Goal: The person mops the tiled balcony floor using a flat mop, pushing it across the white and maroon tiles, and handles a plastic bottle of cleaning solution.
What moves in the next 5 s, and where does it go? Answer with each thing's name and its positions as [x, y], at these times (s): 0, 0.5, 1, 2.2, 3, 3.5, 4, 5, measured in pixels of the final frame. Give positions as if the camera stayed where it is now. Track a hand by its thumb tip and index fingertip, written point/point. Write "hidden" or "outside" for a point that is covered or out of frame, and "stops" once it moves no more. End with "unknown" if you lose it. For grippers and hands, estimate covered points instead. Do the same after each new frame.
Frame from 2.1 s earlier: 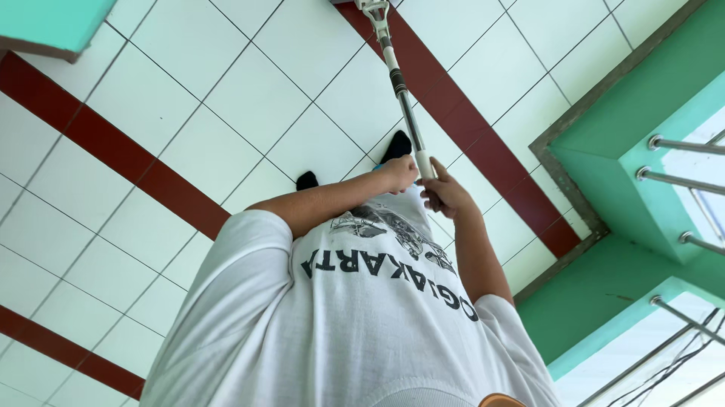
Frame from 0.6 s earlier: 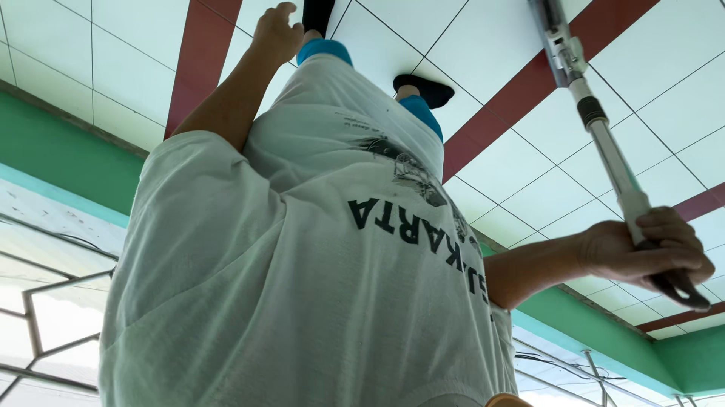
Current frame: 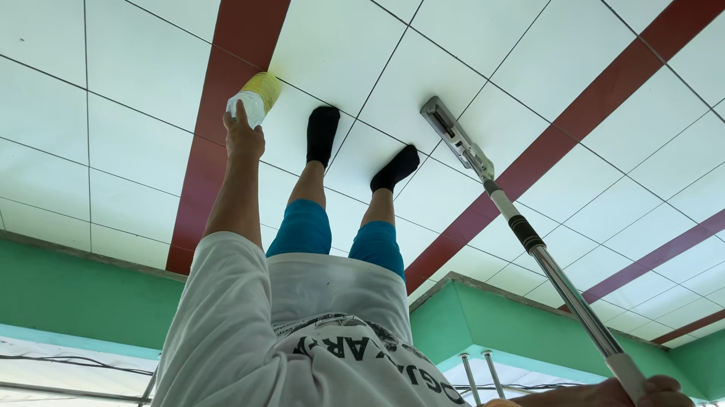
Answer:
flat mop with metal handle: [526, 233] [522, 267] [514, 363] [604, 357] [567, 272] [529, 237] [487, 234] [487, 234]
plastic bottle of yellow cleaner with green cap: [254, 99] [296, 150] [442, 266] [602, 302] [543, 287] [582, 270] [543, 324] [557, 386]
left hand: [258, 131]/[234, 102] [294, 181]/[286, 166] [431, 287]/[438, 278] [623, 356]/[651, 351] [640, 368]/[596, 354] [623, 348]/[585, 342] [577, 357]/[609, 341] [523, 370]/[563, 365]
right hand: outside outside [454, 365]/[474, 354] [545, 268]/[600, 289] [544, 284]/[567, 284] [589, 264]/[610, 274] [528, 313]/[559, 332] outside

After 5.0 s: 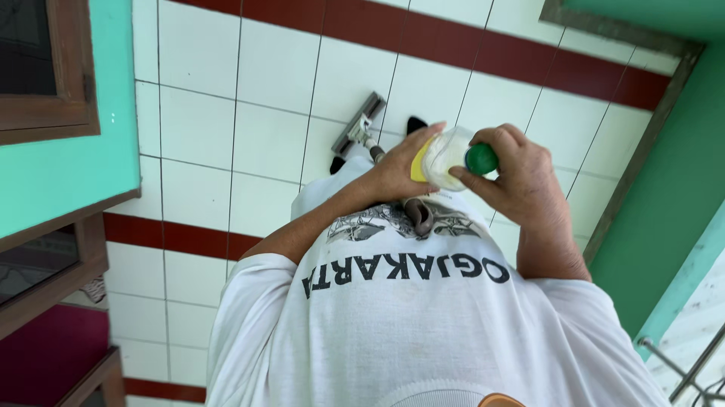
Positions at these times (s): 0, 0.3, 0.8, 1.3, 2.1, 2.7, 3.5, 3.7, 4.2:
flat mop with metal handle: [378, 155] [392, 151] [389, 127] [392, 123] [384, 157] [414, 118] [418, 113] [416, 118] [406, 87]
plastic bottle of yellow cleaner with green cap: [450, 157] [479, 129] [508, 130] [490, 125] [451, 114] stops
left hand: [434, 196]/[441, 129] [405, 159]/[421, 189] [384, 123]/[421, 131] [395, 104]/[425, 120] [437, 155]/[441, 165] [486, 132]/[465, 155] [429, 168]/[435, 163] [424, 159]/[427, 154] [419, 133]/[428, 110]
right hand: [454, 173]/[476, 142] [488, 153]/[512, 141] [516, 124]/[533, 123] [522, 110]/[529, 119] [447, 216]/[437, 206] [509, 200]/[502, 201] [468, 200]/[467, 178] [469, 197]/[470, 174] [459, 158]/[460, 132]

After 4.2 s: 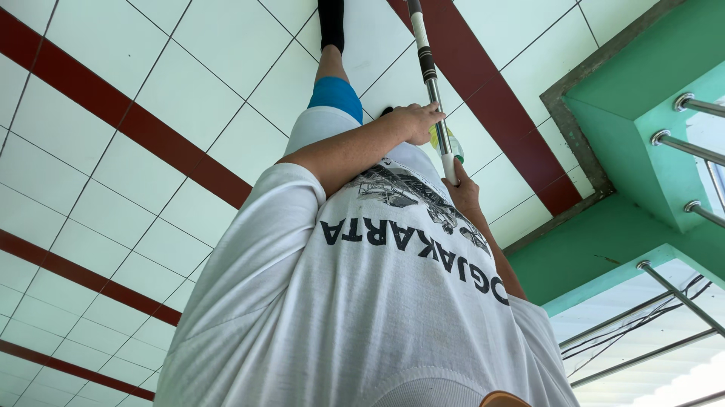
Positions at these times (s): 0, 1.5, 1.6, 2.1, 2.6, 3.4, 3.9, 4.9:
flat mop with metal handle: [427, 63] [419, 46] [421, 81] [412, 90] outside outside outside [421, 105]
left hand: [422, 137]/[441, 116] [419, 129]/[440, 121] [423, 156]/[436, 154] [419, 163]/[424, 161] [376, 78]/[380, 52] [252, 80]/[252, 58] [255, 120]/[251, 100] [397, 182]/[411, 170]
right hand: [442, 177]/[457, 153] [435, 172]/[448, 142] [431, 204]/[444, 175] [418, 205]/[433, 179] [405, 68]/[425, 38] [269, 45]/[313, 18] [260, 62]/[277, 49] [408, 170]/[415, 155]

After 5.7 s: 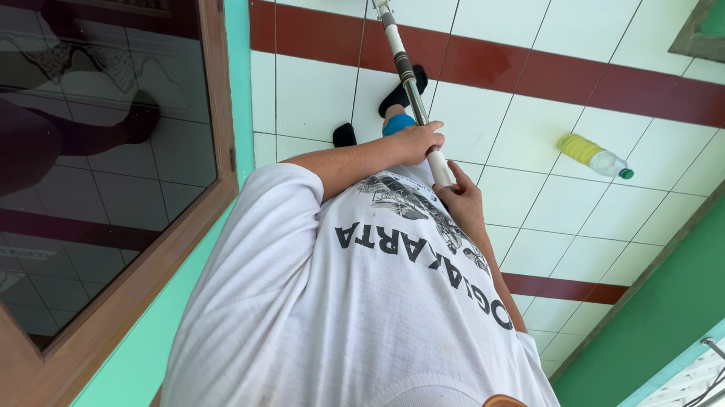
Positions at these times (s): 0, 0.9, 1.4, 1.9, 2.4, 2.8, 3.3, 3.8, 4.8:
flat mop with metal handle: [404, 68] outside [393, 104] outside [377, 74] outside [384, 70] [399, 123] [400, 151]
left hand: [426, 155]/[436, 150] [380, 33]/outside [408, 127]/[390, 97] [395, 1]/outside [393, 103]/[373, 74] [371, 9]/outside [399, 102]/[382, 70] [410, 158]/[398, 125] [404, 181]/[401, 148]
right hand: [436, 190]/[450, 165] [370, 135]/[388, 116] [400, 218]/[405, 227] [389, 103]/[394, 116] [398, 192]/[404, 199] [378, 107]/[384, 121] [397, 191]/[401, 200] [396, 240]/[400, 248] [373, 259]/[374, 267]

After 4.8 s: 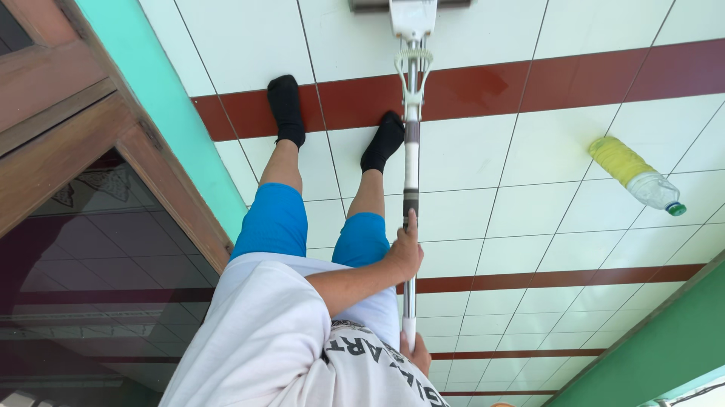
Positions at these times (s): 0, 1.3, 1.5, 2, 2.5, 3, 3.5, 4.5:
flat mop with metal handle: [410, 201] [492, 161] [436, 216] [505, 181] [435, 227] [402, 202] [352, 154] [371, 149]
left hand: [419, 242]/[409, 206] [464, 208]/[483, 166] [421, 252]/[435, 213] [440, 234]/[478, 212] [405, 262]/[439, 265] [403, 253]/[413, 251] [368, 218]/[381, 210] [374, 233]/[417, 217]
right hand: [402, 326]/[406, 327] [413, 285]/[407, 285] [382, 328]/[385, 318] [448, 238]/[456, 225] [417, 343]/[422, 330] [415, 323]/[428, 304] [389, 286]/[400, 263] [399, 284]/[411, 260]

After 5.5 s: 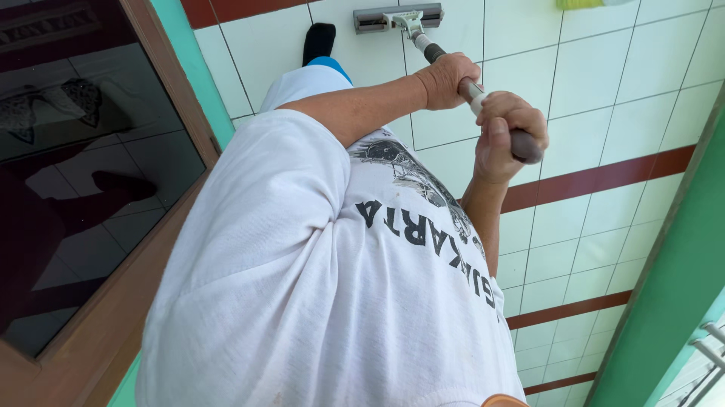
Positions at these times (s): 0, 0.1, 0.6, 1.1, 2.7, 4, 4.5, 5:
flat mop with metal handle: [436, 54] [439, 48] [422, 4] [402, 24] [439, 99] [532, 66] [515, 38] [529, 14]
left hand: [480, 90]/[465, 89] [494, 85]/[475, 87] [407, 8]/[410, 8] [410, 78]/[421, 63] [430, 93]/[439, 88] unknown
right hand: [495, 120]/[505, 129] [524, 124]/[533, 134] [420, 60]/[422, 63] [438, 124]/[441, 127] [455, 156]/[462, 159] [517, 116]/[526, 118] [512, 83]/[523, 85] [536, 69]/[544, 75]

